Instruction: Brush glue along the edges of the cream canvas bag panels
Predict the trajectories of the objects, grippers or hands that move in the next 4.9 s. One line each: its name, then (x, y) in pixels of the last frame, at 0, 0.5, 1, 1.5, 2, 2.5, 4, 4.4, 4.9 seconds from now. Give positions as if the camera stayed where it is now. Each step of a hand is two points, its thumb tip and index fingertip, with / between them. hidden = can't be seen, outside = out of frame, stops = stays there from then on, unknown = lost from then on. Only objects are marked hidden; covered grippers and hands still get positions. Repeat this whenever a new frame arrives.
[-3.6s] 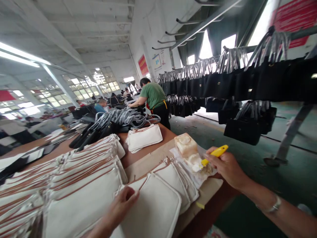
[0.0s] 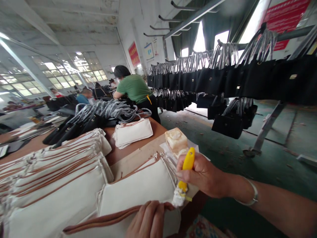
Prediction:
yellow-handled glue brush: (185, 176) (192, 170) (198, 165) (202, 161) (220, 159) (222, 161) (190, 166) (193, 167) (240, 143)
cream canvas bag panel: hidden (112, 229) (47, 204) (71, 194) stops
cream canvas bag panel: (136, 190) (136, 190) (136, 190) (148, 184) (141, 185) (151, 189) (150, 210) (151, 213) (171, 203)

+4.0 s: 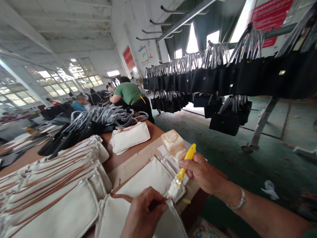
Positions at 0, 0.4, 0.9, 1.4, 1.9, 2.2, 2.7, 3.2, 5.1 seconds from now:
yellow-handled glue brush: (183, 171) (186, 171) (228, 145) (207, 154) (177, 168) (171, 173) (180, 166) (174, 183) hidden
cream canvas bag panel: (141, 221) (142, 224) (139, 207) (146, 216) (150, 220) (150, 221) (156, 224) outside (64, 209)
cream canvas bag panel: (144, 181) (144, 181) (144, 181) (144, 181) (144, 181) (144, 181) (144, 181) (144, 181) (147, 192)
left hand: (163, 204)/(162, 207) (153, 211)/(158, 213) (81, 168)/(104, 169) unknown
right hand: (179, 162)/(182, 166) (184, 161)/(186, 165) (228, 137)/(231, 143) (205, 148)/(208, 154) (176, 162)/(179, 166) (169, 167)/(170, 173) (177, 163)/(178, 168) (170, 181)/(175, 187) unknown

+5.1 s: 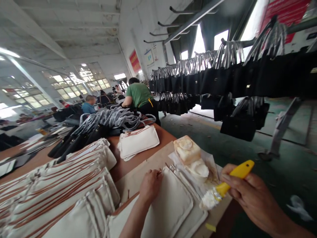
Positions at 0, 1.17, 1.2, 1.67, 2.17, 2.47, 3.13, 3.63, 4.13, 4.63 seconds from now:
yellow-handled glue brush: hidden (228, 183) (227, 183) (235, 191) (226, 189) (241, 208) (233, 159) (217, 157) (226, 170) (204, 180)
cream canvas bag panel: (161, 208) (181, 237) outside outside outside outside hidden hidden (152, 231) outside
left hand: (161, 174)/(161, 175) (182, 203)/(178, 214) (183, 205)/(180, 216) (194, 218)/(194, 224) outside outside unknown

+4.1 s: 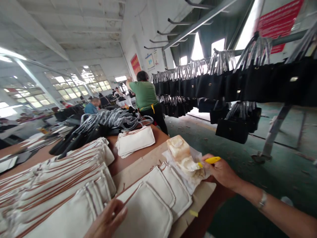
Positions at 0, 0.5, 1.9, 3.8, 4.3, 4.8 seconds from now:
yellow-handled glue brush: (206, 163) (185, 169) (176, 182) hidden (211, 182) (211, 179)
cream canvas bag panel: (141, 213) (145, 223) outside (78, 215) stops
cream canvas bag panel: (156, 183) (156, 183) (156, 183) (156, 183) (149, 196) (153, 208)
left hand: (128, 205)/(126, 204) (147, 193)/(149, 197) (163, 227)/(170, 218) (141, 180)/(142, 181) (149, 174)/(147, 173) (158, 202)/(158, 204)
right hand: (205, 162)/(203, 165) (184, 163)/(185, 167) (170, 184)/(177, 190) unknown

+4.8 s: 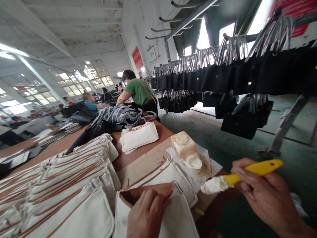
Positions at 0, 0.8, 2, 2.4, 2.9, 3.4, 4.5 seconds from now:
yellow-handled glue brush: (222, 182) (223, 178) (215, 192) (209, 191) (276, 154) (226, 171) (197, 162)
cream canvas bag panel: (158, 213) (176, 214) outside outside (169, 235) (165, 229) (177, 224)
left hand: (164, 203)/(164, 205) (183, 191)/(184, 193) (191, 226)/(190, 228) (191, 222)/(189, 225) unknown

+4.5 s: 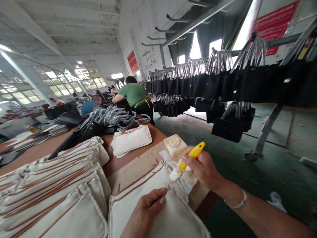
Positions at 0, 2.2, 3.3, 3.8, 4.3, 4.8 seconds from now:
yellow-handled glue brush: (187, 162) (199, 179) (201, 163) (191, 166) (200, 169) (197, 185)
cream canvas bag panel: (166, 218) outside (85, 229) stops
cream canvas bag panel: (134, 198) (134, 198) (159, 192) (165, 208) (168, 217) (167, 234)
left hand: (168, 196)/(174, 192) (61, 227)/(56, 226) (165, 179)/(162, 184) (171, 198)/(171, 199) (176, 203)/(175, 201) (180, 214)/(177, 219)
right hand: (182, 157)/(182, 163) (196, 170)/(196, 176) (201, 157)/(200, 163) (190, 163)/(191, 170) (195, 166)/(195, 173) (191, 179)/(198, 187)

